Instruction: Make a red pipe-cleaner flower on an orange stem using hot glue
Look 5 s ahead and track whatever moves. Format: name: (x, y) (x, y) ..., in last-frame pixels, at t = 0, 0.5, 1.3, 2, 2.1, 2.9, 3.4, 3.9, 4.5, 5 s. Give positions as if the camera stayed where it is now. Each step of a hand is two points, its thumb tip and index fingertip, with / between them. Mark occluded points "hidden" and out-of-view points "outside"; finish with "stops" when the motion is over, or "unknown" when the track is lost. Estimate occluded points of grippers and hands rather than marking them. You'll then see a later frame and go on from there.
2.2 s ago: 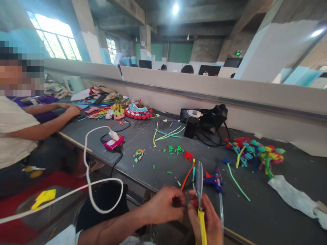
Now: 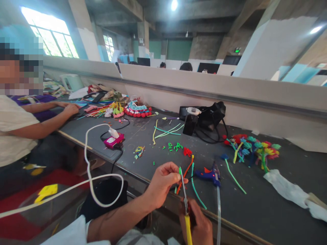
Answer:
yellow-handled scissors: (186, 206) (193, 199) (185, 207) (184, 207) (185, 207) (199, 202) (202, 198) (185, 204) stops
short green pipe-cleaner piece: (180, 170) (178, 177) (177, 171) (178, 171) (177, 171) hidden hidden (179, 169) stops
left hand: (183, 178)/(178, 176) (179, 184)/(176, 183) (180, 179)/(176, 177) (180, 178)/(176, 177) (179, 179)/(175, 177) (181, 209)/(179, 209) (186, 200)/(181, 201) (181, 174)/(178, 174) (184, 173)/(178, 174) (185, 173)/(179, 174)
right hand: (182, 207)/(181, 205) (184, 201)/(186, 193) (181, 209)/(181, 202) (180, 209)/(180, 204) (180, 208)/(180, 203) (188, 200)/(191, 193) (190, 195)/(193, 188) (182, 204)/(184, 195) (182, 204)/(183, 197) (183, 206)/(183, 198)

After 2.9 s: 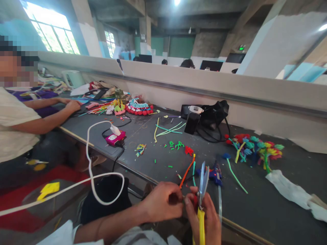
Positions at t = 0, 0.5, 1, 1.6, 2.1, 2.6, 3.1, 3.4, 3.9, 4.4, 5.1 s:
yellow-handled scissors: (201, 201) (204, 197) (187, 202) (186, 202) (186, 203) (187, 202) (187, 202) (187, 202) (188, 203) (198, 198) (198, 201)
short green pipe-cleaner piece: hidden hidden (182, 167) (183, 166) (184, 167) (184, 166) (183, 166) (184, 166) (184, 166) (181, 189) (180, 175)
left hand: (183, 207)/(181, 207) (188, 198)/(183, 200) (184, 172)/(180, 172) (186, 172)/(181, 173) (188, 172)/(181, 172) (187, 171)/(181, 172) (187, 172)/(181, 172) (187, 172)/(181, 172) (187, 171)/(182, 172) (176, 193)/(178, 196) (180, 205)/(178, 205)
right hand: (190, 199)/(192, 191) (192, 194)/(195, 187) (183, 202)/(186, 193) (184, 202)/(185, 195) (185, 204)/(184, 196) (184, 203)/(183, 196) (184, 201)/(184, 195) (184, 202)/(184, 195) (184, 202)/(184, 197) (186, 198)/(189, 190) (186, 197)/(189, 190)

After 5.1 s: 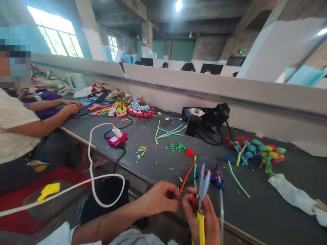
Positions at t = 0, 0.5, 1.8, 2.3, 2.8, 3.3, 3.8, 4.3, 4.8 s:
yellow-handled scissors: (200, 204) (189, 204) (194, 200) (189, 203) (190, 204) (206, 204) (207, 202) (197, 204) (187, 206)
short green pipe-cleaner piece: (181, 177) (180, 166) (183, 169) (183, 168) (183, 169) (188, 200) (185, 187) (182, 174) (184, 171)
left hand: (181, 208)/(179, 207) (181, 170)/(179, 171) (184, 173)/(182, 175) (184, 173)/(183, 175) (184, 173)/(183, 176) (188, 203)/(185, 203) (185, 206)/(187, 208) (182, 179)/(181, 182) (185, 177)/(183, 177)
right hand: (188, 200)/(190, 192) (184, 203)/(187, 195) (187, 201)/(189, 194) (186, 204)/(187, 197) (186, 205)/(186, 199) (193, 200)/(197, 191) (194, 198)/(198, 192) (187, 204)/(191, 195) (182, 206)/(184, 200)

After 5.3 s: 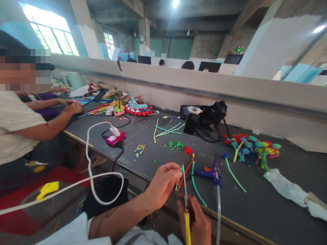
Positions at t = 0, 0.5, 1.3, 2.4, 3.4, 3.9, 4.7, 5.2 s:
yellow-handled scissors: (186, 203) (192, 210) (192, 215) (197, 204) (185, 207) (185, 207) (196, 206) (196, 229)
short green pipe-cleaner piece: (182, 169) (179, 159) hidden hidden hidden hidden hidden hidden
short green pipe-cleaner piece: hidden hidden (170, 166) hidden (180, 172) (179, 172) hidden hidden
left hand: (183, 174)/(181, 174) (177, 162)/(177, 164) (169, 167)/(170, 169) (180, 208)/(182, 210) (181, 176)/(179, 179) (181, 177)/(179, 179) (177, 207)/(177, 211) (178, 229)/(174, 228)
right hand: (180, 203)/(181, 198) (184, 209)/(184, 208) (184, 215)/(185, 212) (186, 200)/(191, 193) (182, 207)/(184, 200) (183, 208)/(185, 199) (185, 204)/(189, 197) (185, 223)/(188, 212)

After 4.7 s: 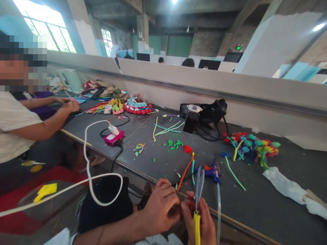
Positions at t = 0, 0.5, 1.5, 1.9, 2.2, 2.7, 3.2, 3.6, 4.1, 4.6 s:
yellow-handled scissors: (197, 206) (197, 228) outside outside outside outside outside outside outside outside
short green pipe-cleaner piece: hidden hidden (161, 237) outside outside outside (167, 240) (157, 220) outside outside
left hand: (178, 206)/(178, 211) (179, 229)/(175, 228) outside outside outside outside outside (156, 229)/(154, 231) outside outside
right hand: (185, 204)/(189, 196) (186, 223)/(189, 211) outside outside outside outside outside outside outside outside

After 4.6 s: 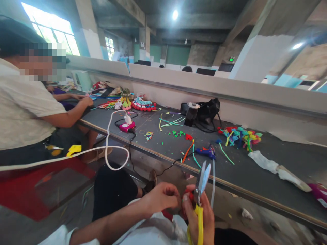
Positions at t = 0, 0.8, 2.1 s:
yellow-handled scissors: (198, 197) (189, 202) (185, 203)
short green pipe-cleaner piece: (183, 180) (183, 168) (184, 170)
left hand: (181, 203)/(179, 206) (184, 173)/(184, 176) (184, 174)/(182, 179)
right hand: (188, 195)/(188, 190) (184, 203)/(185, 194) (184, 206)/(181, 201)

